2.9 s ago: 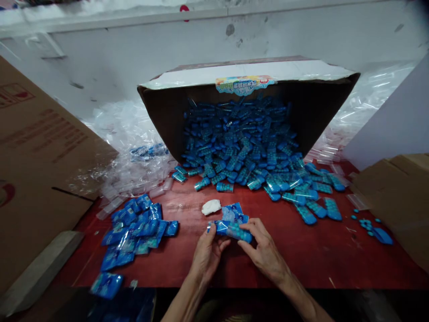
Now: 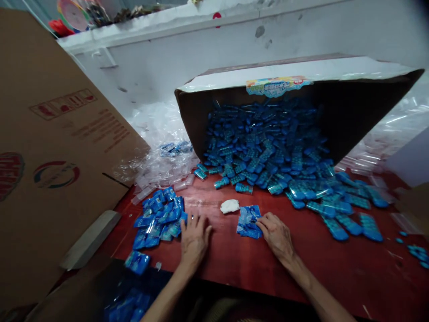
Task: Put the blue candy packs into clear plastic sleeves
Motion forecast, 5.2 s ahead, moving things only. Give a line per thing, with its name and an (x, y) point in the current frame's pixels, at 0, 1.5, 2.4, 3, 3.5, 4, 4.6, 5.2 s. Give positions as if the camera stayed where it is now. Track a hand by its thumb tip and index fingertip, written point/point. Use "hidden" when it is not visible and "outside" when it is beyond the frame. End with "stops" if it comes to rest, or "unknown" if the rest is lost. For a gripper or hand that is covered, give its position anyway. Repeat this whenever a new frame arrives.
blue candy pack: (184, 218) (180, 204) stops
blue printed plastic sleeve: (184, 218) (180, 204) stops
blue candy pack: hidden hidden (265, 202) (265, 226) (264, 229) (256, 234) (255, 235) (256, 243)
blue printed plastic sleeve: (249, 229) (250, 213) (251, 224) (246, 225) (249, 227) (245, 226) (247, 228) (253, 239)
left hand: (211, 228)/(209, 218) (256, 211)/(257, 218) (239, 222)/(242, 230) (240, 221)/(242, 229) (243, 223)/(243, 231) (246, 225)/(248, 226) (251, 233)/(256, 229) (255, 248)/(263, 239)
right hand: (259, 222)/(258, 226) (260, 212)/(257, 218) (270, 205)/(264, 199) (269, 234)/(261, 217) (268, 239)/(262, 223) (257, 243)/(253, 230) (263, 250)/(260, 223) (265, 271)/(252, 220)

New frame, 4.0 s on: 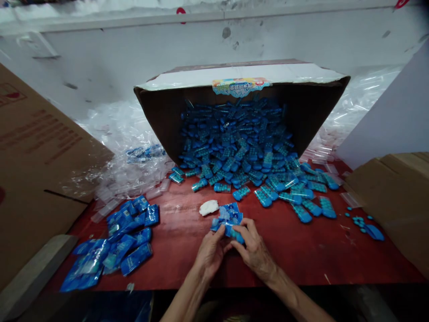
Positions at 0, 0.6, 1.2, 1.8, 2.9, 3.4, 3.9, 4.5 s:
blue candy pack: (234, 233) (231, 234) (232, 242) (225, 241) (167, 226) stops
blue printed plastic sleeve: (223, 227) (225, 228) (229, 238) (224, 240) (167, 226) stops
left hand: (225, 225)/(227, 226) (229, 233)/(234, 227) (232, 248)/(240, 236) (230, 247)/(235, 239) (228, 224)/(229, 227) (229, 221)/(229, 226) (224, 222)/(225, 228) (221, 226)/(223, 231)
right hand: (235, 241)/(231, 229) (240, 247)/(237, 221) (242, 268)/(229, 220) (235, 258)/(228, 225) (234, 223)/(232, 214) (235, 218)/(237, 226) (236, 205)/(233, 204) (245, 203)/(242, 196)

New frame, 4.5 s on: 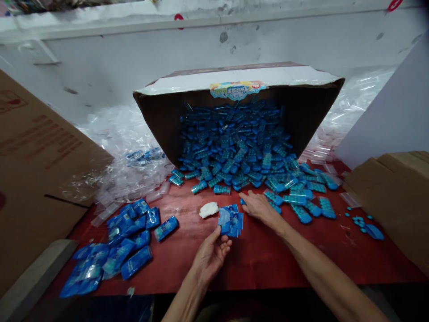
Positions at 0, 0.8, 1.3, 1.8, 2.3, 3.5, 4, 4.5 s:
blue candy pack: (244, 201) (240, 221) (235, 228) (233, 238) (233, 242) (229, 244) hidden hidden
blue printed plastic sleeve: (231, 224) (228, 227) (225, 227) (222, 232) (224, 235) (226, 243) hidden hidden
left hand: (220, 228)/(222, 233) (219, 228)/(223, 233) (220, 227)/(224, 229) (224, 233)/(229, 231) (230, 243)/(236, 231) (234, 252)/(241, 242) (127, 254)/(140, 242) (230, 227)/(227, 227)
right hand: (245, 204)/(241, 197) (244, 226)/(247, 210) (240, 236)/(243, 221) (239, 242)/(238, 234) (242, 260)/(233, 223) (238, 258)/(228, 234) (238, 221)/(236, 217) (235, 223)/(231, 220)

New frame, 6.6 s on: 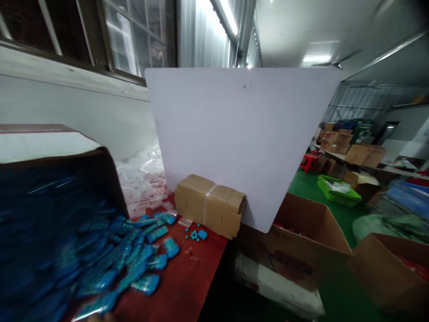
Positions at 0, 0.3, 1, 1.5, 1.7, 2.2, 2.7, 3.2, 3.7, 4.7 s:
blue candy pack: (96, 307) outside outside outside outside outside outside outside outside hidden

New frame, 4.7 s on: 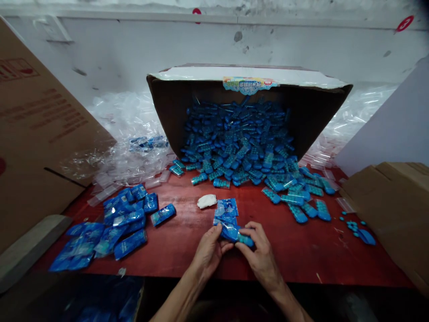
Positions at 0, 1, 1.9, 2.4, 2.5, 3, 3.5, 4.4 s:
blue candy pack: (240, 237) (248, 251) (248, 231) (240, 234) (237, 236) (236, 245) stops
blue printed plastic sleeve: (228, 231) (227, 225) (227, 229) (231, 231) (231, 234) (234, 243) (232, 240) (236, 247)
left hand: (224, 226)/(225, 229) (222, 224)/(226, 226) (224, 226)/(226, 227) (228, 224)/(231, 225) (228, 227)/(231, 226) (232, 243)/(238, 235) (236, 238)/(242, 234) (236, 248)/(243, 242)
right hand: (241, 244)/(239, 236) (250, 252)/(242, 233) (251, 234)/(250, 224) (241, 245)/(238, 231) (241, 245)/(237, 229) (243, 269)/(240, 218) (240, 271)/(237, 220) (241, 278)/(233, 225)

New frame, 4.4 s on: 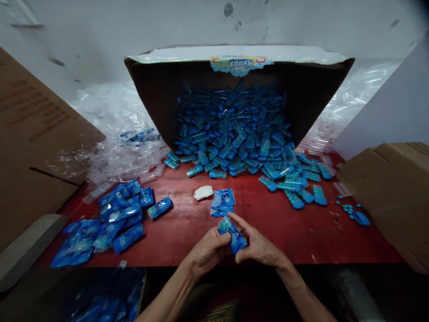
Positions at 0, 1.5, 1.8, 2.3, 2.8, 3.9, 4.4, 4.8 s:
blue candy pack: (232, 235) (180, 225) (147, 216) stops
blue printed plastic sleeve: (232, 235) (180, 225) (147, 216) stops
blue printed plastic sleeve: (221, 208) (221, 208) (221, 208) (220, 206) (220, 202) (210, 208) (222, 203) (223, 204)
left hand: (232, 236)/(239, 230) (177, 221)/(172, 212) (186, 223)/(186, 217) (220, 210)/(217, 209) unknown
right hand: (236, 264)/(228, 214) (225, 219)/(221, 213) (228, 198)/(228, 200) (229, 195)/(228, 198) (233, 207)/(229, 210) (229, 195)/(229, 189) (233, 199)/(231, 207) (251, 187)/(253, 185)

